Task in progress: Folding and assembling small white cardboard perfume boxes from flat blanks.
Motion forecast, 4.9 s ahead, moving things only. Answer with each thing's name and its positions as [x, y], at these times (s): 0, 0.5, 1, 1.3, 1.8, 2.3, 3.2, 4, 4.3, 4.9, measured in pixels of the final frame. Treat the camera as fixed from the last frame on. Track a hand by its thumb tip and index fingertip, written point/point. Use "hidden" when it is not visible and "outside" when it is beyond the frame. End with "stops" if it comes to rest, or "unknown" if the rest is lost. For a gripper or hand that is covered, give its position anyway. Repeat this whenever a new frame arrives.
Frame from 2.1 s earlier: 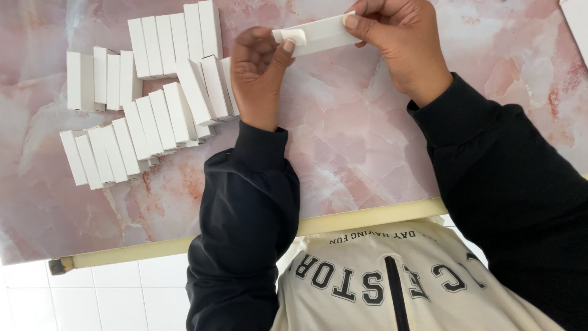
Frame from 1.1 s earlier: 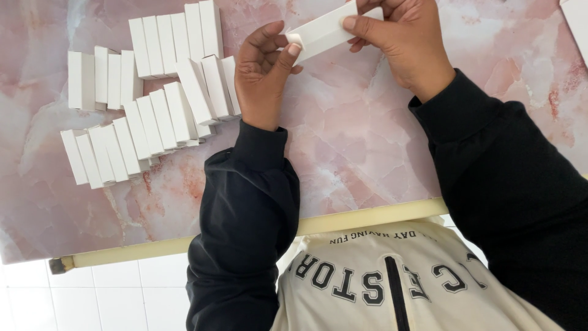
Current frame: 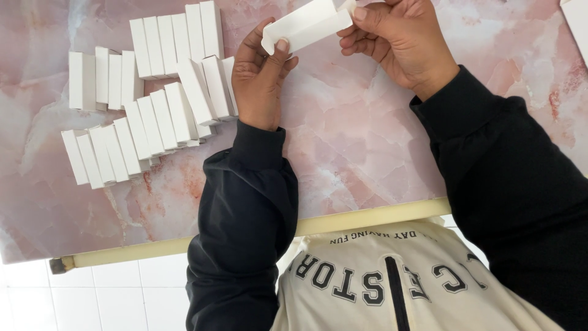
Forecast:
small white cardboard box: [308, 25] [303, 30] [311, 31] [326, 28] [317, 31] [325, 39] [328, 30] [343, 38] [345, 40] [343, 51]
left hand: [283, 43]/[271, 22] [283, 45]/[271, 26] [291, 48]/[282, 35] [317, 61]/[297, 36] [286, 45]/[285, 35] [297, 57]/[305, 48] [299, 51]/[294, 43] [333, 73]/[325, 43] [328, 71]/[328, 52] [330, 86]/[342, 56]
right hand: [354, 13]/[345, 11] [341, 34]/[335, 10] [345, 27]/[343, 18] [355, 7]/[359, 4] [345, 26]/[345, 4] [347, 24]/[346, 19] [356, 11]/[356, 7] [341, 24]/outside [348, 18]/outside [351, 16]/outside

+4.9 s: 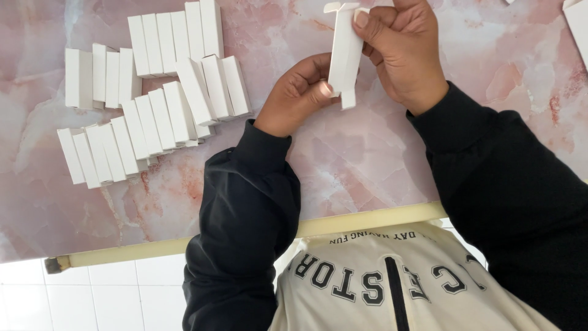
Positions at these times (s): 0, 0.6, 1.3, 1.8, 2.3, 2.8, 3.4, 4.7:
small white cardboard box: [346, 52] [337, 67] [337, 59] [346, 50] [338, 27] [324, 48] [319, 50] [326, 67]
left hand: [333, 88]/[345, 58] [342, 87]/[348, 78] [339, 78]/[331, 89] [329, 69]/[335, 42] [324, 67]/[313, 42] [333, 73]/[306, 18] [305, 60]/[299, 16] [317, 70]/[317, 30]
right hand: [355, 18]/outside [342, 40]/[345, 20] [332, 53]/[324, 50] [361, 18]/[329, 15] [357, 12]/outside [334, 47]/[344, 28] [325, 57]/[335, 48] [344, 81]/[337, 67]

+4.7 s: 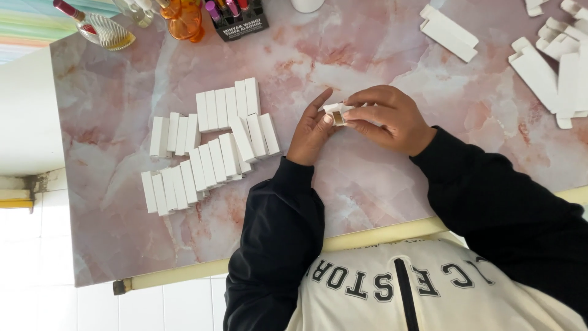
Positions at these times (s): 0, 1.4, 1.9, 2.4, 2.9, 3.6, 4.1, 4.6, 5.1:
small white cardboard box: [336, 113] [344, 110] [346, 110] [341, 107] [343, 112] [334, 114] [342, 116] [346, 114] [351, 111]
left hand: [330, 116]/[328, 90] [349, 121]/[340, 96] [351, 122]/[344, 96] [341, 118]/[338, 93] [335, 118]/[339, 97] [313, 111]/[331, 91] [335, 117]/[331, 89] [349, 126]/[333, 88] [348, 122]/[346, 104]
right hand: [349, 120]/[343, 111] [349, 120]/[353, 105] [355, 106]/[355, 101] [349, 117]/[348, 105] [351, 116]/[348, 98] [345, 120]/[338, 102] [356, 115]/[344, 103] [347, 135]/[342, 108] [353, 115]/[357, 97]

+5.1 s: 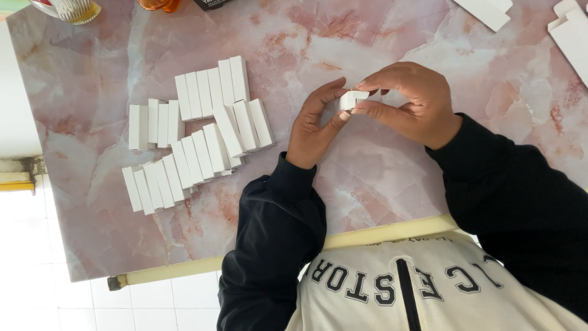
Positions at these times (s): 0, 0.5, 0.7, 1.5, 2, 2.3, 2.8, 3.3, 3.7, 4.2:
small white cardboard box: [351, 100] [350, 104] [350, 101] [348, 96] [347, 96] [351, 93] [354, 92] [347, 83] [349, 106] [348, 101]
left hand: [348, 113]/[346, 90] [351, 115]/[347, 97] [349, 114]/[346, 92] [344, 112]/[346, 98] [345, 111]/[348, 99] [347, 113]/[352, 102] [353, 109]/[355, 101] [320, 93]/[318, 84] [353, 119]/[338, 79] [359, 135]/[354, 119]
right hand: [353, 107]/[359, 86] [357, 108]/[348, 93] [358, 105]/[347, 94] [355, 98]/[356, 91] [356, 99]/[356, 91] [360, 108]/[363, 96] [358, 117]/[350, 69] [351, 105]/[351, 76] [350, 98]/[341, 68] [353, 85]/[341, 71]

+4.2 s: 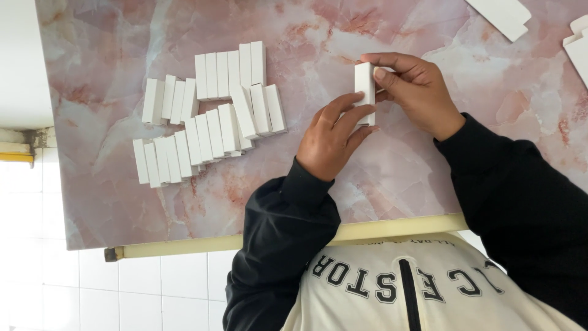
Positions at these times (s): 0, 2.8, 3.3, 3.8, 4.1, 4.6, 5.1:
small white cardboard box: [365, 93] [196, 140] stops
flat white cardboard box blank: hidden outside outside [479, 73] [333, 84] [360, 70] [367, 74]
left hand: [374, 126]/[370, 110] [429, 82]/[440, 64] outside/[587, 80] [485, 79]/[461, 35] [338, 76]/[340, 60] [332, 79]/[330, 69] [339, 86]/[330, 79]

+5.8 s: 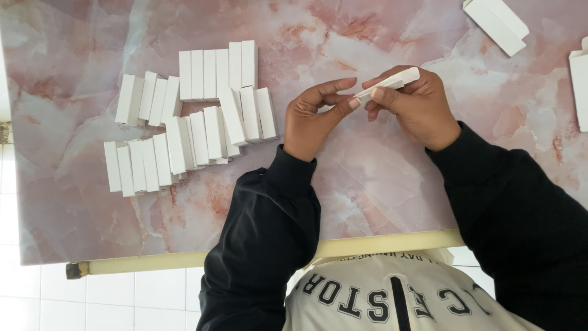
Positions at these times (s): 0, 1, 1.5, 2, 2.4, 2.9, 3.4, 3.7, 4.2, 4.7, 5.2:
flat white cardboard box blank: [384, 85] [379, 65] [369, 77] [376, 71] [373, 84] [373, 93] [349, 80] [358, 90] [351, 90] [353, 88] [361, 63]
left hand: [363, 102]/[352, 80] [366, 104]/[357, 77] [364, 104]/[360, 90] [359, 101]/[364, 82] [367, 108]/[375, 96] [371, 117]/[368, 84] [342, 89]/[335, 71] [334, 89]/[327, 82] [345, 90]/[331, 86] [345, 89]/[337, 88] [328, 80]/[328, 65]
right hand: [370, 92]/[368, 84] [380, 72]/[374, 66] [375, 77]/[379, 70] [365, 94]/[380, 59] [360, 101]/[367, 56] [358, 106]/[352, 77] [367, 90]/[369, 77] [374, 90]/[371, 79] [360, 103]/[365, 93] [360, 95]/[359, 83] [369, 85]/[374, 71]

